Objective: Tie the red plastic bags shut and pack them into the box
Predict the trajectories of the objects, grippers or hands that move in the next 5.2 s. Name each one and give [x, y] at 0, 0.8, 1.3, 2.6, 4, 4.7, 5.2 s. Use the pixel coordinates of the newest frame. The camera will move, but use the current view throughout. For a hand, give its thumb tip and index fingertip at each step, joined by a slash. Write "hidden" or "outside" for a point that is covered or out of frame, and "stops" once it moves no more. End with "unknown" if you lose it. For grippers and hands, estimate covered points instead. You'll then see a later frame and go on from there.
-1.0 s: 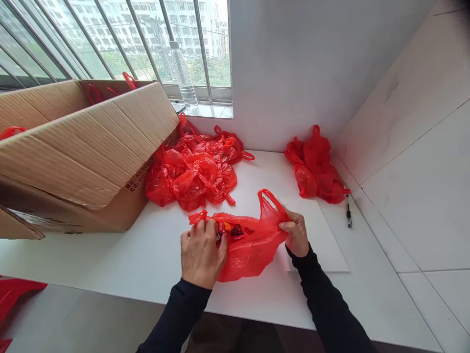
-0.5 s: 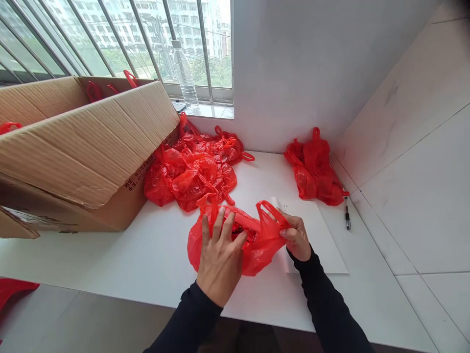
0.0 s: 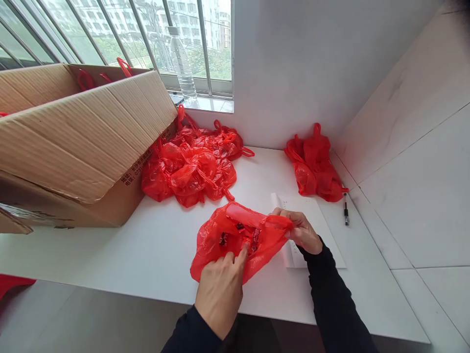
red plastic bag: [236, 240] [236, 235] [240, 244] [213, 272] [209, 274] [219, 268] [221, 264]
left hand: [223, 278]/[244, 249] [241, 259]/[257, 251] [212, 244]/[214, 223] [236, 222]/[231, 195] [216, 199]/[227, 204] [202, 223]/[229, 207] [204, 234]/[214, 208]
right hand: [284, 235]/[285, 235] [288, 229]/[289, 232] [286, 228]/[281, 226] [228, 206]/[228, 204] [225, 218]/[224, 217] [222, 217]/[208, 216] [251, 196]/[250, 197]

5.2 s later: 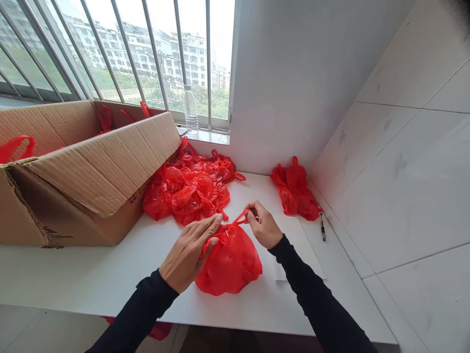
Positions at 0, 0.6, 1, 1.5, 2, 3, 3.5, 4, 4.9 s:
red plastic bag: [229, 261] [222, 257] [222, 258] [204, 211] [196, 190] [218, 191] stops
red plastic bag: [296, 176] [296, 176] [296, 176] [296, 176] [296, 176] [296, 176] [290, 170] [294, 164] [228, 224]
left hand: [211, 243]/[222, 219] [230, 262]/[238, 241] [226, 263]/[237, 243] [194, 199]/[191, 196] [186, 173]/[183, 171] [226, 194]/[222, 183] [231, 216]/[237, 206] [229, 212]/[234, 203] [206, 218]/[203, 212]
right hand: [249, 212]/[248, 214] [234, 248]/[228, 235] [235, 245]/[230, 239] [235, 198]/[236, 198] [235, 198]/[233, 196] [236, 203]/[232, 195] [292, 170]/[293, 165] [302, 157]/[301, 155] [258, 209]/[256, 205]

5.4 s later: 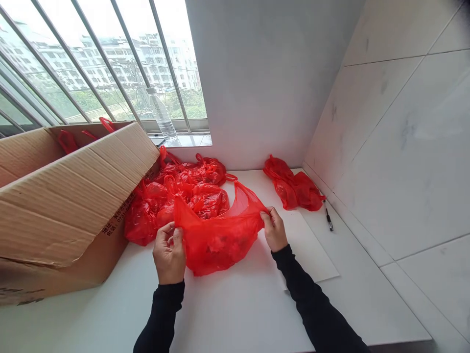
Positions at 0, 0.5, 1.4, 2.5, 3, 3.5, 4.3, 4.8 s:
red plastic bag: [219, 238] [212, 247] [207, 254] [219, 254] [218, 251] [220, 249] [211, 253] [211, 240]
left hand: [185, 228]/[181, 222] [185, 230]/[186, 226] [193, 248]/[194, 242] [202, 246]/[191, 229] [209, 252]/[193, 229] [205, 252]/[192, 225] [186, 243]/[177, 222] unknown
right hand: [262, 211]/[261, 217] [226, 223]/[218, 220] [217, 258]/[214, 244] [235, 250]/[226, 242] [237, 239]/[237, 241] [239, 237]/[237, 239] [243, 236]/[232, 220] [256, 200]/[255, 195]

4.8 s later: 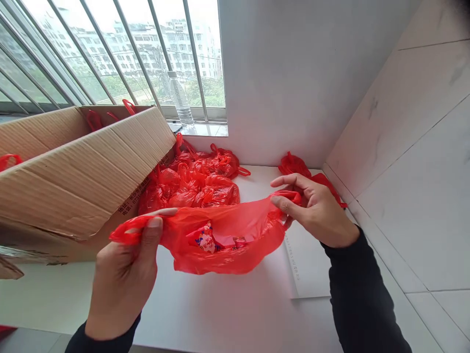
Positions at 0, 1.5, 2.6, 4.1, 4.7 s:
red plastic bag: [220, 238] [241, 259] [245, 255] [240, 247] [247, 252]
right hand: [273, 199]/[271, 193] [261, 208]/[255, 214] [244, 215]/[242, 215] [250, 191]/[254, 199] [248, 198]/[251, 202]

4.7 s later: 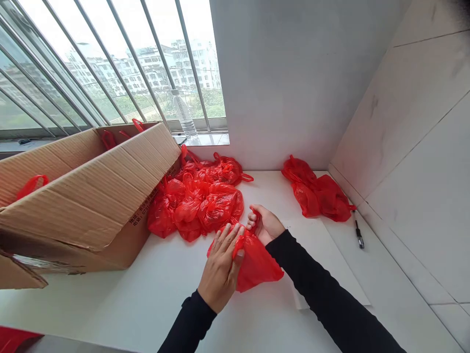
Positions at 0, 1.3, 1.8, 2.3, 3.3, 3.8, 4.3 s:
red plastic bag: [251, 260] [160, 252] [158, 245] [157, 238] [137, 258] stops
red plastic bag: [334, 198] [334, 198] [334, 198] [337, 192] [325, 196] [328, 193] [328, 191]
large cardboard box: [84, 199] [84, 199] [84, 199] [84, 199] hidden hidden [134, 172]
left hand: [238, 253]/[242, 230] [154, 249]/[133, 243] unknown
right hand: [250, 205]/[254, 209] [279, 189]/[280, 185] [350, 172]/[354, 170] [325, 193]/[327, 187] [323, 194]/[327, 190] [325, 195]/[329, 189] [343, 185]/[339, 182]

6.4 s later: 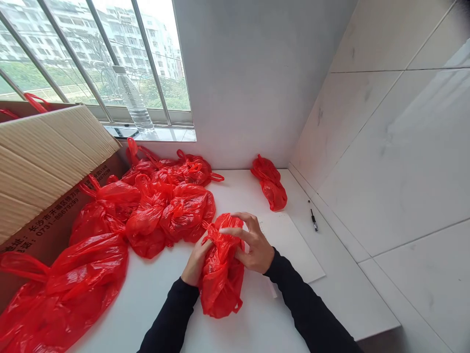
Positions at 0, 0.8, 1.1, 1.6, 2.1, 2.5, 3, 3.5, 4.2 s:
red plastic bag: [222, 267] [205, 261] [204, 257] [211, 262] [213, 275] [219, 280] [221, 277] [216, 284] [205, 282]
left hand: [221, 236]/[223, 225] [173, 247]/[173, 240] [163, 256]/[157, 242] [163, 279]/[157, 292] [182, 284]/[166, 281] [189, 301]/[179, 321] [190, 311]/[177, 284] [184, 299]/[170, 303] [184, 302]/[173, 286]
right hand: [235, 247]/[224, 237] [222, 236]/[225, 233] [233, 203]/[237, 207] [256, 217]/[254, 219] [257, 245]/[244, 237] [266, 259]/[246, 238] [269, 256]/[247, 242] [258, 271]/[223, 265] [250, 282]/[200, 284]

